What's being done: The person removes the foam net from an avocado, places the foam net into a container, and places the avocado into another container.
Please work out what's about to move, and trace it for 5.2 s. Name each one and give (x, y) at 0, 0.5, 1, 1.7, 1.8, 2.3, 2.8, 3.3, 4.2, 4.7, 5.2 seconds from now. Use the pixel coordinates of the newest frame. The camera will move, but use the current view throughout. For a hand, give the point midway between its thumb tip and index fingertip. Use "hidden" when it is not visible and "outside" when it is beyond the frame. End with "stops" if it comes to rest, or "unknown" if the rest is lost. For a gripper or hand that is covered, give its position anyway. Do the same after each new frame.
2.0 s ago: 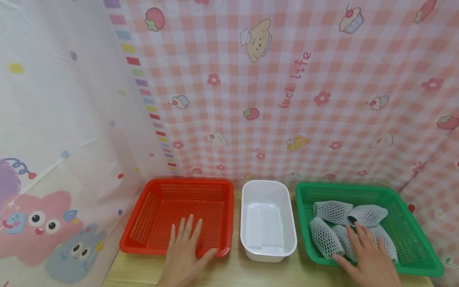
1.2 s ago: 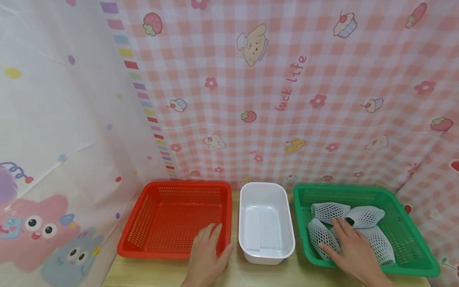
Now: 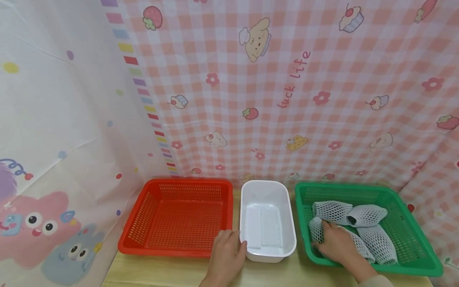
white foam net: (318, 232) (316, 233) (315, 232) (321, 227) (321, 227) (323, 225) (318, 230) (312, 240) (295, 264) (285, 272) (273, 278)
dark green avocado: (318, 234) (316, 234) (316, 233) (321, 229) (322, 228) (325, 228) (320, 232) (312, 243) (297, 266) (287, 274) (276, 280)
left hand: (241, 233) (242, 233) (241, 233) (241, 233) (241, 233) (241, 233) (241, 233) (241, 233) (241, 239) (242, 257) (244, 266)
right hand: (312, 228) (314, 228) (314, 227) (316, 223) (316, 222) (317, 221) (311, 224) (304, 235) (286, 255) (277, 267) (268, 274)

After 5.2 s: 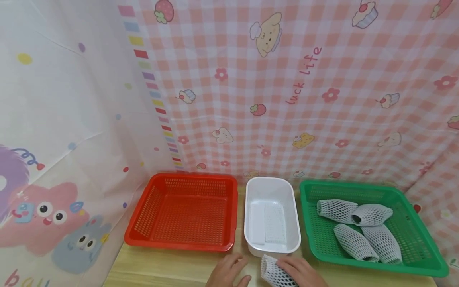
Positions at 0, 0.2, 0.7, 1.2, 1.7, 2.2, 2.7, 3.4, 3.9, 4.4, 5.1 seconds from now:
white foam net: (278, 273) (273, 276) (266, 279) (265, 279) (271, 277) (273, 276) stops
dark green avocado: (280, 276) (276, 279) (269, 280) (269, 280) (273, 279) (273, 277) (272, 277) (266, 277) (263, 279) (263, 279) hidden
left hand: (248, 261) (248, 262) (248, 265) (248, 268) (249, 269) (251, 267) (256, 267) (263, 271) (266, 274) (266, 274) unknown
right hand: (272, 270) (268, 272) (262, 276) (262, 276) (271, 271) (274, 272) (276, 272) (279, 274) stops

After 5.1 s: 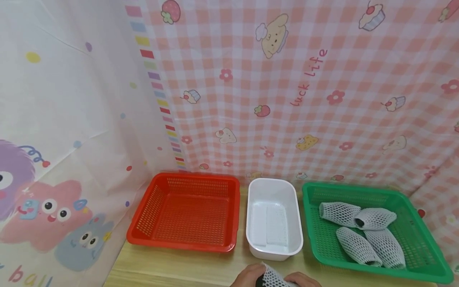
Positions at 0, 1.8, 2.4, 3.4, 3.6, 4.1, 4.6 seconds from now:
white foam net: (277, 279) hidden (290, 250) (275, 211) (274, 209) (271, 207) (261, 223)
dark green avocado: hidden (244, 270) (228, 247) (215, 219) stops

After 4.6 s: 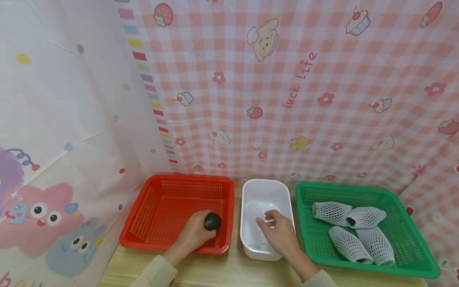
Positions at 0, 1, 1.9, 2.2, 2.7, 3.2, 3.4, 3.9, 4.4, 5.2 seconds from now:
dark green avocado: (211, 222) (210, 224) (207, 225) (206, 225) stops
white foam net: (350, 245) (350, 245) (342, 237) (341, 237) (340, 236) (340, 230) (340, 227) (337, 227) (324, 231) (303, 255)
dark green avocado: (350, 245) (350, 245) (342, 238) (341, 238) (341, 238) (342, 231) (341, 230) (338, 229) (326, 233) (305, 257)
left hand: (214, 219) (212, 221) (209, 220) (208, 218) (203, 214) (200, 210) (200, 210) (204, 212) (215, 218) (232, 239)
right hand: (260, 212) (304, 216) (332, 230) (335, 233) (338, 237) (336, 228) (335, 226) (330, 223) (318, 227) (295, 248)

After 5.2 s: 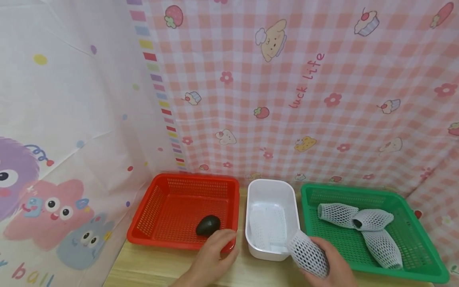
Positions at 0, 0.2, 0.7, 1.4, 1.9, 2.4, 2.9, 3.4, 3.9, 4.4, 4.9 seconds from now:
white foam net: (309, 254) (304, 261) (287, 271) (270, 278) (267, 279) (270, 279) (275, 281) stops
dark green avocado: (311, 257) (306, 264) (290, 273) (272, 280) (270, 280) (273, 281) (275, 282) (273, 282) (271, 282) (269, 282) (264, 281)
left hand: (237, 237) (238, 241) (245, 256) (252, 270) (252, 273) (252, 273) (257, 276) (261, 279) stops
right hand: (300, 248) (295, 254) (282, 265) (268, 274) (265, 275) (271, 274) (279, 278) stops

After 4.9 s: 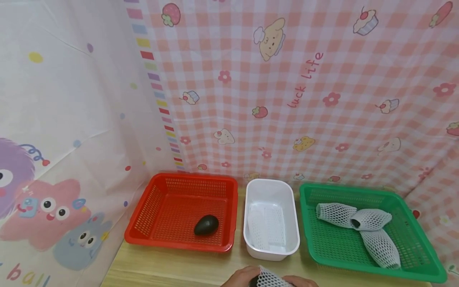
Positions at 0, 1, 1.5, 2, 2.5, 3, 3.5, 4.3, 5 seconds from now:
white foam net: (273, 279) (274, 279) (279, 278) (284, 277) (289, 272) (293, 264) (296, 245) (290, 219) (286, 210)
dark green avocado: (262, 281) (256, 281) (251, 278) (248, 276) (243, 272) (232, 260) (214, 246) (195, 228) (186, 220)
left hand: (262, 277) (259, 275) (253, 272) (246, 270) (241, 268) (230, 258) (214, 244) (196, 225) (188, 218)

